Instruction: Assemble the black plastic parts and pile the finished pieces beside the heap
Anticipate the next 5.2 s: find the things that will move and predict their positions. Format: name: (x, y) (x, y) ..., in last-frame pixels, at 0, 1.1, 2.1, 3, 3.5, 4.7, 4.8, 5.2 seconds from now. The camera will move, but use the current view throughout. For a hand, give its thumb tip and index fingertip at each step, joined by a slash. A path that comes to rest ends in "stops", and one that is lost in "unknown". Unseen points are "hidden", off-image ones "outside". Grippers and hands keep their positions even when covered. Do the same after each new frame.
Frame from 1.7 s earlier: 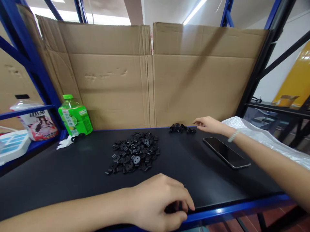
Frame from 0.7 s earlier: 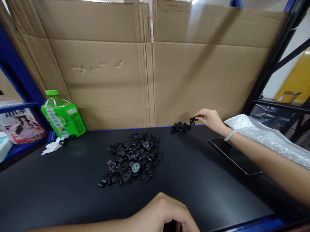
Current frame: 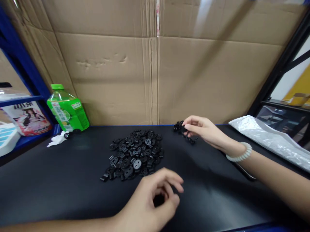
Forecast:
black plastic part: (184, 130) (170, 181) hidden hidden hidden hidden hidden hidden
black plastic part: (191, 140) (191, 140) (191, 140) (174, 152) (170, 179) (170, 182) (165, 175) (138, 139)
left hand: (181, 198)/(183, 186) (166, 176)/(166, 168) (141, 137)/(144, 137) (170, 182)/(170, 165) (170, 178)/(163, 187) (170, 177)/(169, 177) (164, 169)/(165, 170) (137, 135)/(140, 132)
right hand: (184, 126)/(183, 127) (170, 177)/(176, 186) (184, 150)/(184, 155) (176, 158)/(173, 146) (170, 183)/(168, 175) (172, 176)/(176, 186) (172, 172)/(174, 184) (172, 171)/(174, 184)

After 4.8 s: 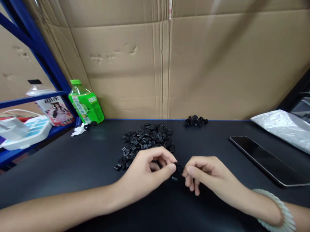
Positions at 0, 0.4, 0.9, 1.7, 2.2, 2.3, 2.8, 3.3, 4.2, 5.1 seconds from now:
black plastic part: (176, 171) (148, 132) hidden hidden hidden hidden hidden hidden hidden hidden
black plastic part: hidden hidden hidden (204, 118) (203, 117) (198, 115) (186, 175) (183, 176) (156, 134) hidden
left hand: (176, 165)/(177, 166) (148, 129)/(150, 125) (180, 205)/(194, 200) (179, 206)/(192, 203) (180, 208)/(193, 205) (180, 207)/(192, 203) (188, 193)/(185, 176) (180, 171)/(175, 183) (160, 138)/(162, 133) (181, 206)/(194, 202)
right hand: (185, 169)/(186, 181) (184, 167)/(185, 181) (197, 131)/(194, 124) (194, 133)/(188, 128) (198, 114)/(197, 111) (197, 113)/(196, 111) (182, 167)/(182, 167) (182, 174)/(186, 180) (182, 173)/(178, 178) (210, 130)/(213, 133)

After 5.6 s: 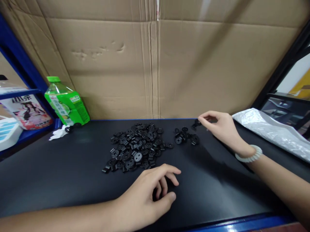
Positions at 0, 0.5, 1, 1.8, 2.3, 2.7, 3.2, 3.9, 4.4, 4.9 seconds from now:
black plastic part: (197, 123) (167, 164) (168, 166) (171, 177) (168, 170) (141, 134) hidden hidden hidden hidden
black plastic part: (194, 140) (194, 140) (194, 140) (194, 140) (194, 140) (194, 140) (194, 140) (186, 140) (173, 171) (172, 175)
left hand: (171, 195)/(182, 176) (169, 170)/(163, 169) (168, 166)/(168, 168) (169, 172)/(169, 180) (166, 164)/(166, 167) (143, 132)/(144, 131) (171, 200)/(183, 198) (175, 185)/(179, 177) (175, 171)/(171, 176) (170, 172)/(169, 184)
right hand: (199, 119)/(198, 123) (175, 164)/(180, 161) (171, 172)/(173, 168) (170, 175)/(178, 181) (171, 171)/(174, 177) (171, 178)/(171, 189) (197, 130)/(198, 134) (186, 138)/(183, 139) (174, 168)/(176, 169) (172, 173)/(172, 174)

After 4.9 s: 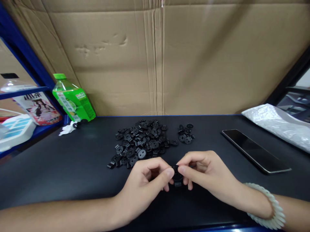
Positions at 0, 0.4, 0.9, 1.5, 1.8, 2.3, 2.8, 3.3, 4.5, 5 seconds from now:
black plastic part: (188, 140) (188, 140) (188, 140) (188, 140) (188, 140) (190, 137) (175, 172) (178, 178) (153, 142) hidden
left hand: (174, 171)/(174, 183) (175, 172)/(174, 185) (173, 164)/(171, 169) (146, 132)/(149, 127) (174, 194)/(187, 193) (179, 183)/(187, 180) (175, 164)/(175, 183) (174, 170)/(174, 194) (155, 135)/(153, 139) (159, 150)/(164, 147)
right hand: (176, 172)/(176, 173) (176, 172)/(181, 178) (177, 170)/(177, 171) (207, 120)/(200, 126) (195, 133)/(193, 131) (193, 140)/(191, 139) (184, 180)/(187, 190) (178, 168)/(184, 178) (177, 170)/(179, 181) (194, 139)/(191, 143)

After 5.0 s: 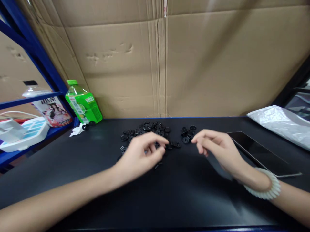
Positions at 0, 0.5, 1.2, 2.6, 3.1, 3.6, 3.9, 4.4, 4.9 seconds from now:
black plastic part: (186, 139) (186, 139) (179, 157) (181, 176) (150, 134) hidden hidden hidden hidden
black plastic part: hidden hidden (190, 136) (190, 136) (190, 136) (190, 136) (190, 136) (189, 137) (179, 167)
left hand: (163, 150)/(168, 147) (182, 198)/(192, 197) (181, 171)/(178, 161) (180, 170)/(172, 181) (153, 130)/(151, 136) (160, 148)/(165, 146) (179, 193)/(190, 192) (176, 179)/(186, 172) (182, 166)/(179, 172)
right hand: (197, 140)/(194, 144) (193, 140)/(187, 135) (182, 169)/(190, 165) (181, 171)/(186, 182) (180, 165)/(174, 170) (192, 139)/(187, 141) (198, 133)/(195, 131) (193, 137)/(191, 138) (181, 163)/(181, 159)

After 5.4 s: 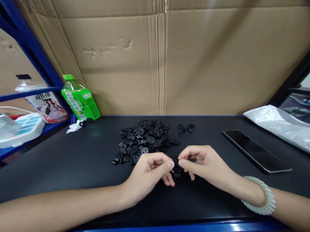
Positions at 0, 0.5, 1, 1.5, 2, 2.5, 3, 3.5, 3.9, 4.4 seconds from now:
black plastic part: (177, 168) (178, 168) (178, 168) (142, 126) hidden hidden hidden hidden hidden hidden
black plastic part: (191, 127) (191, 127) (191, 127) (191, 127) (191, 127) (194, 127) (185, 165) (183, 170) (178, 170) (178, 169)
left hand: (178, 162)/(177, 172) (180, 163)/(179, 173) (177, 164)/(181, 171) (146, 121)/(147, 121) (178, 189)/(189, 186) (178, 182)/(186, 184) (183, 163)/(182, 165) (184, 170)/(179, 171) (177, 165)/(171, 171) (178, 164)/(171, 170)
right hand: (176, 162)/(180, 166) (178, 167)/(181, 166) (178, 167)/(180, 166) (180, 154)/(176, 159) (198, 128)/(194, 123) (196, 126)/(195, 123) (183, 161)/(188, 161) (182, 166)/(182, 164) (177, 162)/(182, 171) (178, 164)/(182, 171)

